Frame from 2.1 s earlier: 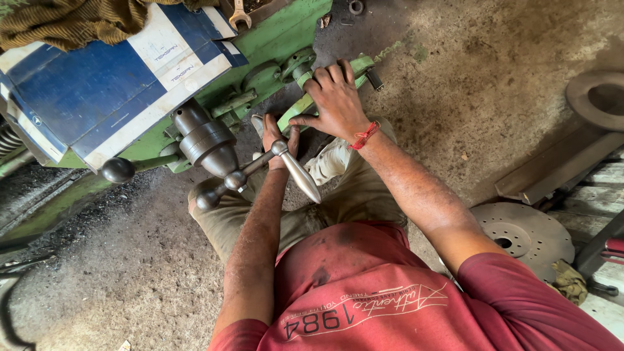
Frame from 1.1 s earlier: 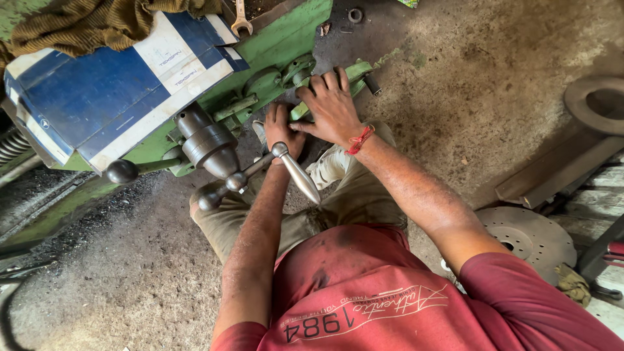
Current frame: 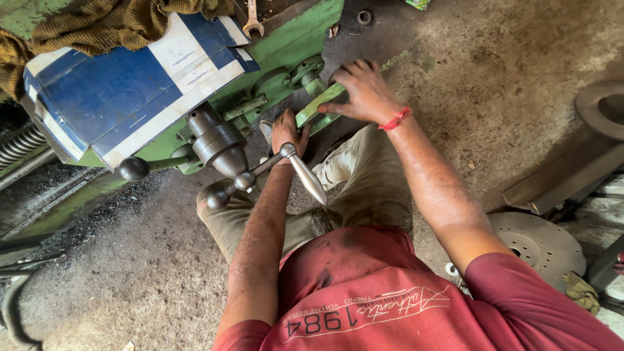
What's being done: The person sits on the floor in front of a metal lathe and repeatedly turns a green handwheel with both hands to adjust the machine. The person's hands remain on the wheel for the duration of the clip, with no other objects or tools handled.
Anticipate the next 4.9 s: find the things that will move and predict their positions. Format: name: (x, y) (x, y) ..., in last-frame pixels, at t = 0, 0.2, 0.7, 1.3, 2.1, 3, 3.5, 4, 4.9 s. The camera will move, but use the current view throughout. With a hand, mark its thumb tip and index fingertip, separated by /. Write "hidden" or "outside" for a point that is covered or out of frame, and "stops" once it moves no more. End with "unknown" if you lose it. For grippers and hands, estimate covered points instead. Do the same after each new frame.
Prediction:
left hand: (309, 123)/(292, 107) (309, 123)/(295, 111) (321, 111)/(309, 104) (317, 114)/(307, 102) (315, 117)/(307, 103) (313, 120)/(305, 103) (313, 120)/(304, 105) stops
right hand: (320, 117)/(333, 79) (319, 116)/(335, 80) (317, 118)/(333, 82) (313, 121)/(328, 86) (310, 124)/(326, 86) (308, 126)/(325, 90) (306, 126)/(323, 90) stops

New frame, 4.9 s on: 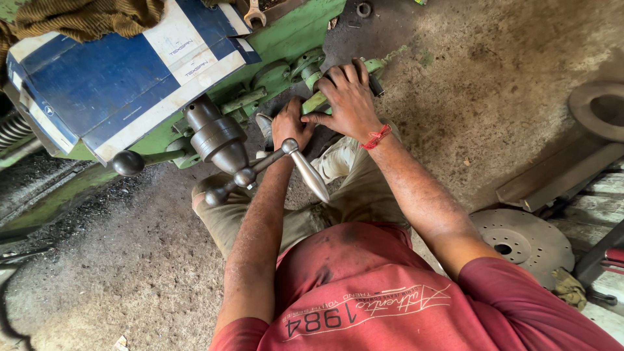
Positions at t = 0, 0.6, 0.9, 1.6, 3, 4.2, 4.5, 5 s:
left hand: (310, 119)/(301, 100) (312, 118)/(302, 103) (311, 120)/(302, 103) (311, 122)/(302, 104) (310, 125)/(298, 109) (308, 126)/(297, 110) stops
right hand: (304, 125)/(322, 88) (304, 125)/(321, 87) (304, 124)/(319, 87) (302, 126)/(319, 88) (299, 129)/(314, 90) (297, 130)/(311, 93) (297, 130)/(310, 94) (314, 116)/(325, 86)

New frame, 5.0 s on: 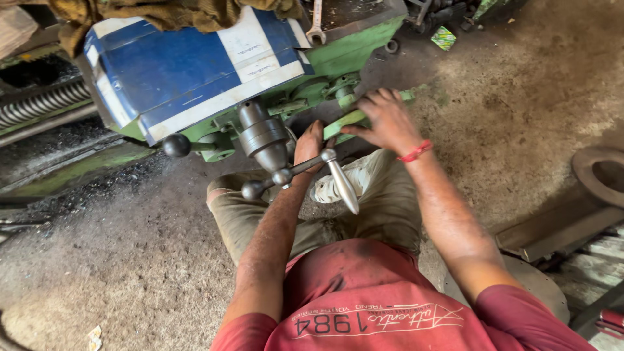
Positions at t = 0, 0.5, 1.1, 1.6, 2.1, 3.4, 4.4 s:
left hand: (334, 138)/(325, 128) (337, 136)/(326, 126) (355, 133)/(348, 116) (348, 132)/(340, 120) (343, 133)/(337, 117) (339, 137)/(332, 120) (333, 140)/(326, 117)
right hand: (343, 133)/(357, 108) (356, 129)/(370, 103) (352, 131)/(370, 101) (347, 132)/(364, 99) (342, 136)/(364, 101) (338, 138)/(361, 104) (335, 137)/(358, 106)

